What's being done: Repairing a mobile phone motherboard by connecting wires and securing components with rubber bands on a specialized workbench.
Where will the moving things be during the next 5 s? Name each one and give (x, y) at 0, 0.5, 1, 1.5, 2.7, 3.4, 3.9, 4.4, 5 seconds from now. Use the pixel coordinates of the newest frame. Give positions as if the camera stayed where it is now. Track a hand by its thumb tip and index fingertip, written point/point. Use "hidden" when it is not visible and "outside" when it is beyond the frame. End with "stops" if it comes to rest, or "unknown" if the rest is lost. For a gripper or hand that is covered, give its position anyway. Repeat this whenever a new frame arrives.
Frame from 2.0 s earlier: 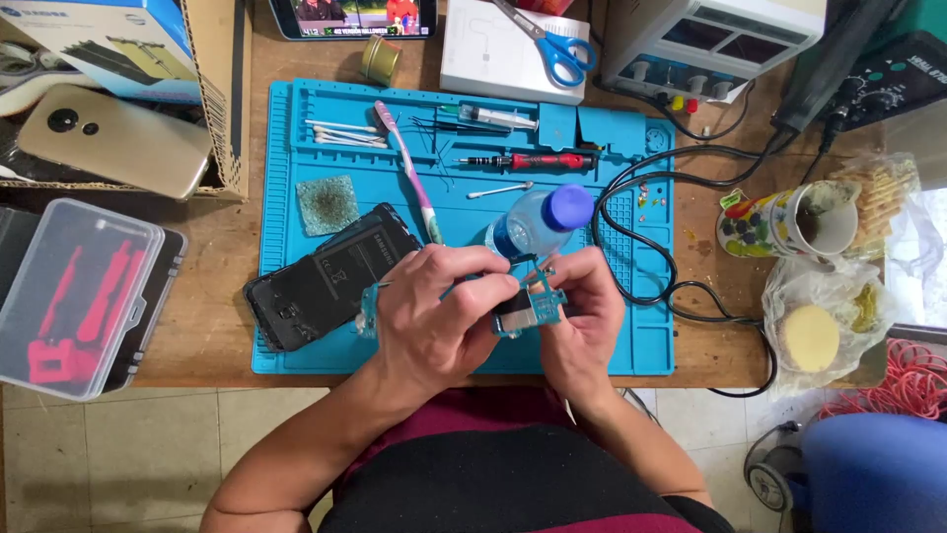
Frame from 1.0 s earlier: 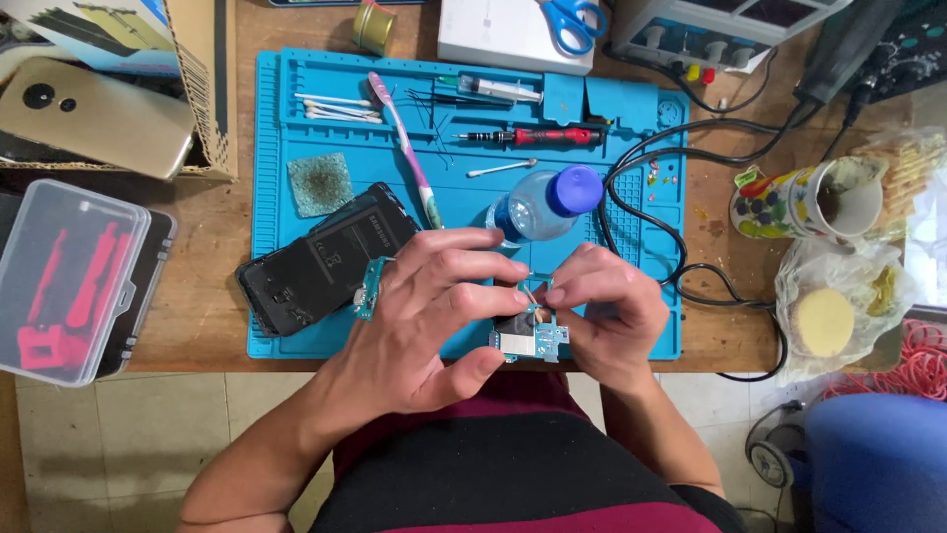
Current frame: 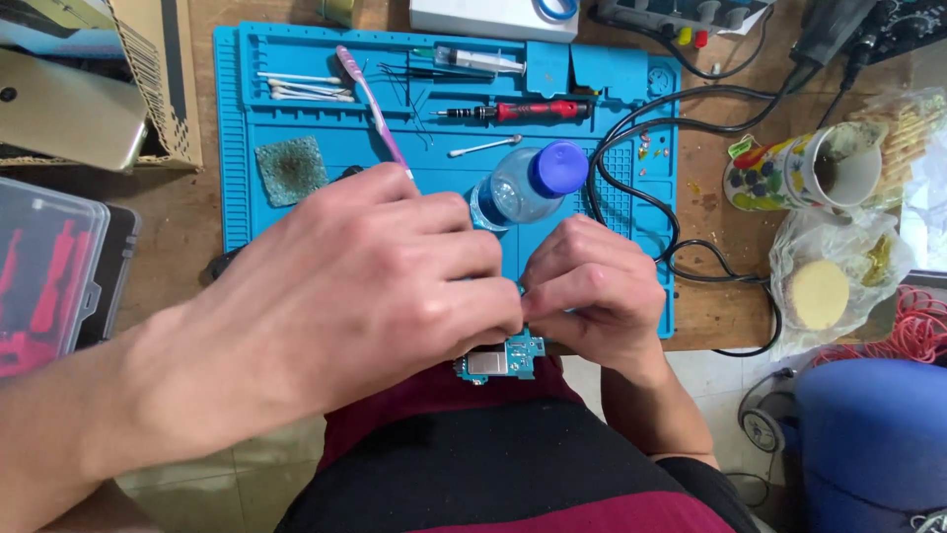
teal phone motherboard: (497, 357) (539, 310) (543, 308) (543, 296) (543, 298) (626, 314) (701, 248) (629, 182) (612, 184)
tan rubber band: (526, 291) (517, 300) (512, 292) (518, 262) (521, 298) (568, 324) (588, 239) (603, 172) (610, 185)
left hand: (489, 290)/(463, 320) (470, 293)/(474, 290) (463, 287)/(454, 285) (479, 246)/(468, 238) (506, 295)/(489, 287) (491, 317)/(485, 325) (582, 213)/(693, 223) (577, 164)/(536, 161) (579, 187)/(547, 177)
right hand: (516, 314)/(525, 306) (544, 315)/(552, 289) (538, 313)/(562, 298) (537, 314)/(586, 311) (553, 322)/(594, 320) (649, 312)/(706, 289) (770, 236)/(720, 220) (672, 186)/(646, 191) (649, 188)/(645, 195)

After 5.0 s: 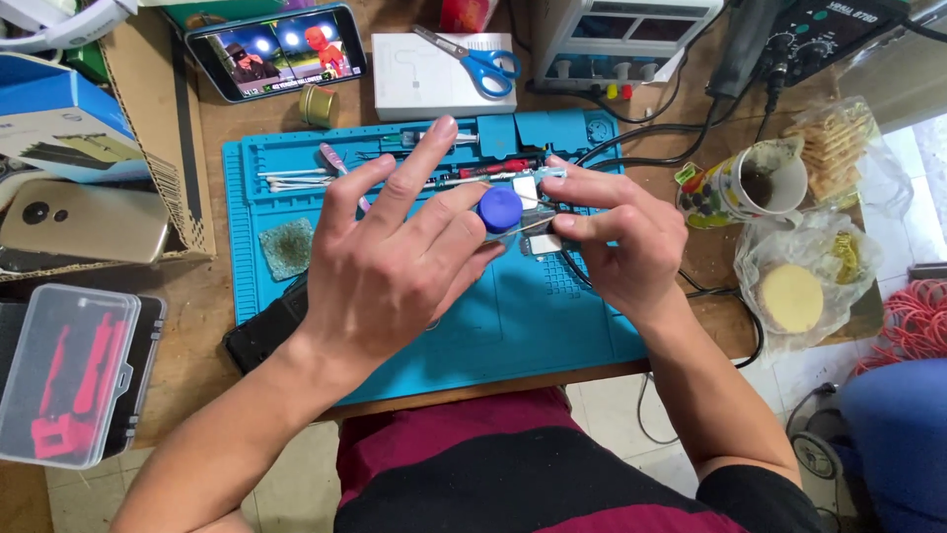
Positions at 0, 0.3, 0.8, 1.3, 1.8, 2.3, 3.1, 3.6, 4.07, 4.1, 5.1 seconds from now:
teal phone motherboard: (537, 222) (533, 228) (521, 231) (514, 237) (527, 230) stops
small clear bottle with blue cap: (493, 222) (493, 222) (476, 235) (468, 238) (481, 235) stops
tan rubber band: (533, 224) (533, 226) (517, 227) (506, 235) (519, 230) stops
left hand: (506, 229)/(478, 224) (506, 235)/(485, 226) (483, 235)/(491, 182) (469, 234)/(468, 196) (484, 244)/(490, 200) (479, 244)/(477, 202) (453, 228)/(438, 198) (443, 229)/(430, 199) (439, 223)/(428, 197) (439, 222)/(428, 198) (438, 227)/(414, 180)
right hand: (566, 222)/(567, 228) (555, 235)/(558, 233) (543, 234)/(546, 234) (513, 252)/(535, 234) (534, 262)/(541, 221) (533, 248)/(539, 224) (556, 233)/(561, 209) (546, 226)/(546, 214) (553, 226)/(566, 203) stops

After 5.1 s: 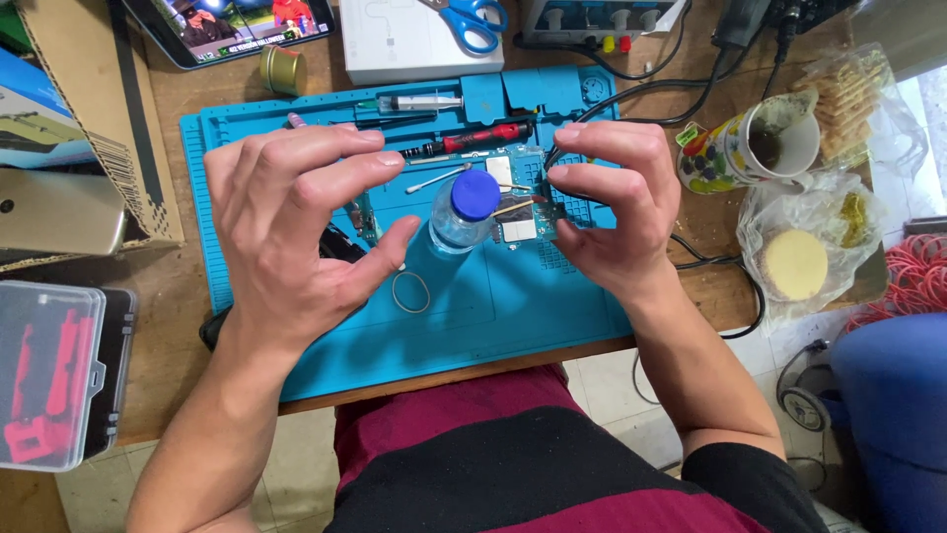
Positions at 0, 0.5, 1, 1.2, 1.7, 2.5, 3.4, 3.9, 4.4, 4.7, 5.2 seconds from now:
tan rubber band: (410, 292) (410, 292) (410, 292) (410, 292) (410, 292) (411, 295) (490, 361) (496, 353) (496, 359) (484, 362) (465, 348)
left hand: (420, 209)/(389, 156) (416, 208)/(391, 162) (419, 210)/(391, 167) (416, 207)/(391, 164) (397, 223)/(366, 170) (410, 313)/(403, 310) (464, 374)/(458, 361) (403, 349)/(411, 336) (450, 402)/(430, 409) (387, 409)/(411, 434) (473, 354)/(455, 333)
right hand: (550, 207)/(560, 170) (543, 199)/(563, 174) (547, 199)/(560, 172) (549, 198)/(565, 170) (542, 200)/(573, 154) (646, 191)/(679, 160) (521, 365)/(520, 369) (632, 422)/(604, 409) (586, 348)/(573, 348) (572, 324)/(573, 334) (448, 382)/(457, 348)

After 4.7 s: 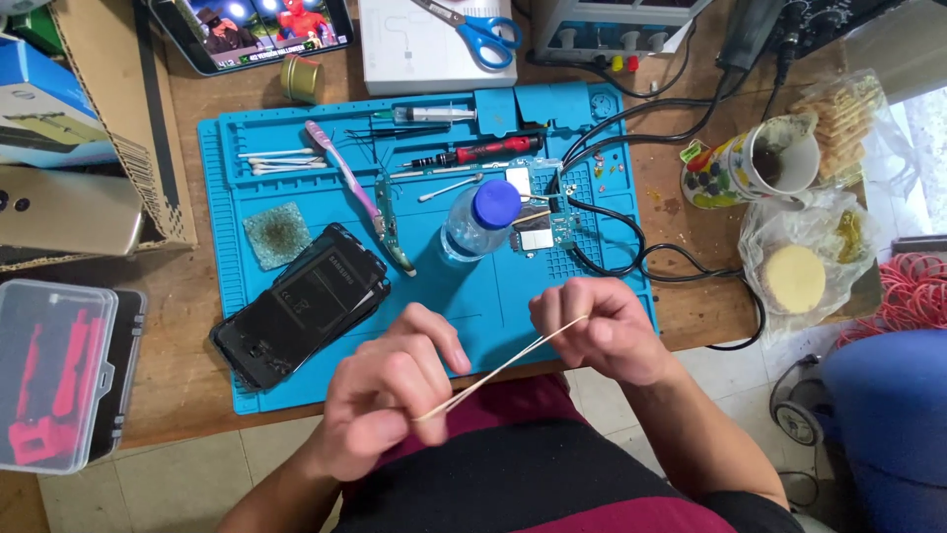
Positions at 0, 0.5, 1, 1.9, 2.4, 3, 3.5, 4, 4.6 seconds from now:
tan rubber band: (503, 367) (480, 353) (472, 364) (410, 330) (389, 244) (399, 223) (427, 201) (442, 220) (493, 248)
left hand: (412, 411)/(432, 436) (489, 359)/(473, 338) (472, 350)/(463, 349) (347, 308)/(333, 306) (324, 177)/(310, 188) (348, 155)/(335, 165) (402, 150)/(377, 138) (420, 188)/(413, 179) (474, 226)/(458, 217)
right hand: (589, 331)/(587, 341) (464, 387)/(473, 353) (459, 383)/(478, 363) (465, 378)/(455, 326) (444, 357)/(461, 337) (450, 349)/(467, 330) (458, 342)/(476, 327) (457, 334)/(474, 318) (523, 314)/(547, 300)

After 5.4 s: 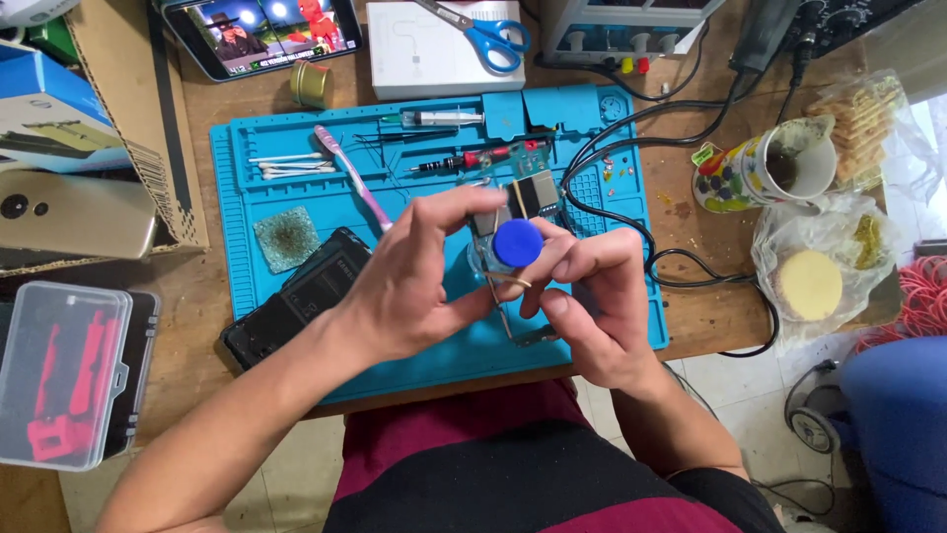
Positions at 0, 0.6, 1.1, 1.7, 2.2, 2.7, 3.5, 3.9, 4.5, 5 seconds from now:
teal phone motherboard: (521, 198) (484, 206) (494, 221) (499, 223) (492, 221) (503, 231) (525, 256) (510, 246) (515, 229) (519, 232)
small clear bottle with blue cap: (506, 250) (479, 275) (491, 286) (496, 295) (504, 299) (504, 301) (514, 298) (497, 292) stops
tan rubber band: (519, 198) (504, 212) (490, 224) (501, 230) hidden hidden (537, 257) (514, 247) (508, 231) (510, 235)
tan rubber band: (509, 281) (502, 309) (520, 308) (509, 312) (498, 306) (505, 312) (501, 324) (494, 341) (521, 308) (519, 312)
left hand: (508, 292)/(485, 201) (484, 321)/(492, 230) (505, 316)/(507, 253) (515, 312)/(510, 261) (518, 318)/(517, 276) (525, 315)/(481, 180) (537, 329)/(524, 217) (512, 320)/(501, 225) (517, 313)/(500, 261) (516, 315)/(506, 268)
right hand: (555, 301)/(574, 277) (549, 317)/(569, 292) (551, 314)/(591, 277) (518, 282)/(528, 274) (495, 276)/(495, 269) (494, 275)/(497, 279) (514, 335)/(520, 329) (505, 356)/(526, 348) (525, 310)/(536, 296) (532, 304)/(543, 290)

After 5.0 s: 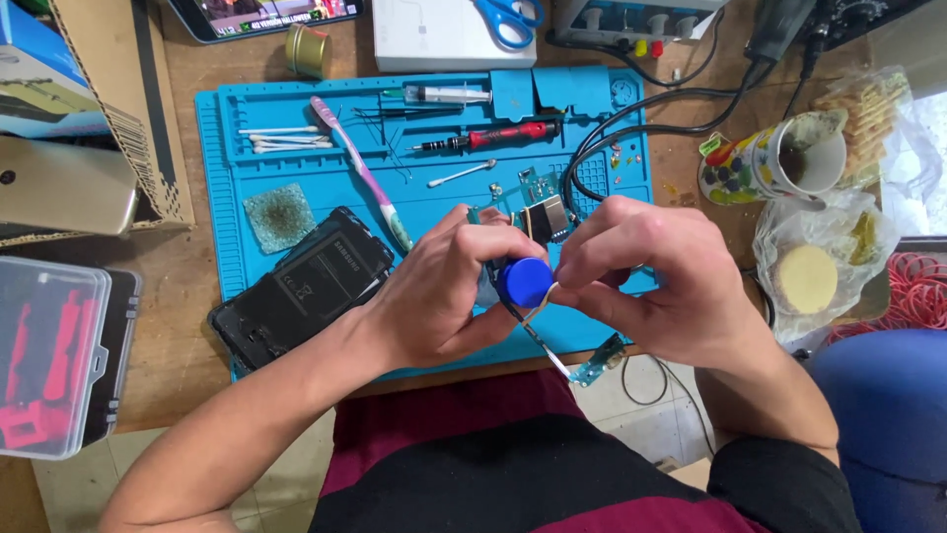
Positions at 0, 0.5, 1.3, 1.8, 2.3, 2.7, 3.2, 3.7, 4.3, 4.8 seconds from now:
teal phone motherboard: (539, 219) (535, 221) (538, 231) (536, 219) (533, 212) (539, 216) (527, 199) (525, 199) (524, 197) (516, 190)
small clear bottle with blue cap: (516, 283) (513, 279) (520, 278) (521, 271) (517, 264) (518, 267) (516, 269) (515, 269) (512, 265) (506, 258)
tan rubber band: (528, 222) (528, 218) (535, 244) (529, 218) hidden hidden hidden hidden hidden hidden
tan rubber band: (539, 303) (517, 317) (507, 336) (522, 351) (516, 348) (515, 348) (512, 331) (527, 335) (539, 356) (558, 378)
left hand: (532, 306)/(525, 257) (507, 312)/(526, 251) (481, 316)/(532, 233) (505, 302)/(525, 243) (518, 291)/(531, 223) (521, 290)/(535, 222) (524, 293)/(531, 221) (527, 298)/(530, 229) (525, 298)/(530, 221) (521, 288)/(522, 214)
right hand: (553, 296)/(566, 281) (525, 318)/(557, 309) (538, 335)/(548, 307) (555, 403)/(564, 379) (543, 380)/(550, 368) (569, 339)/(572, 316) (512, 346)/(540, 346) (529, 338)/(550, 350) (563, 378)/(574, 360) (585, 402)/(590, 384)

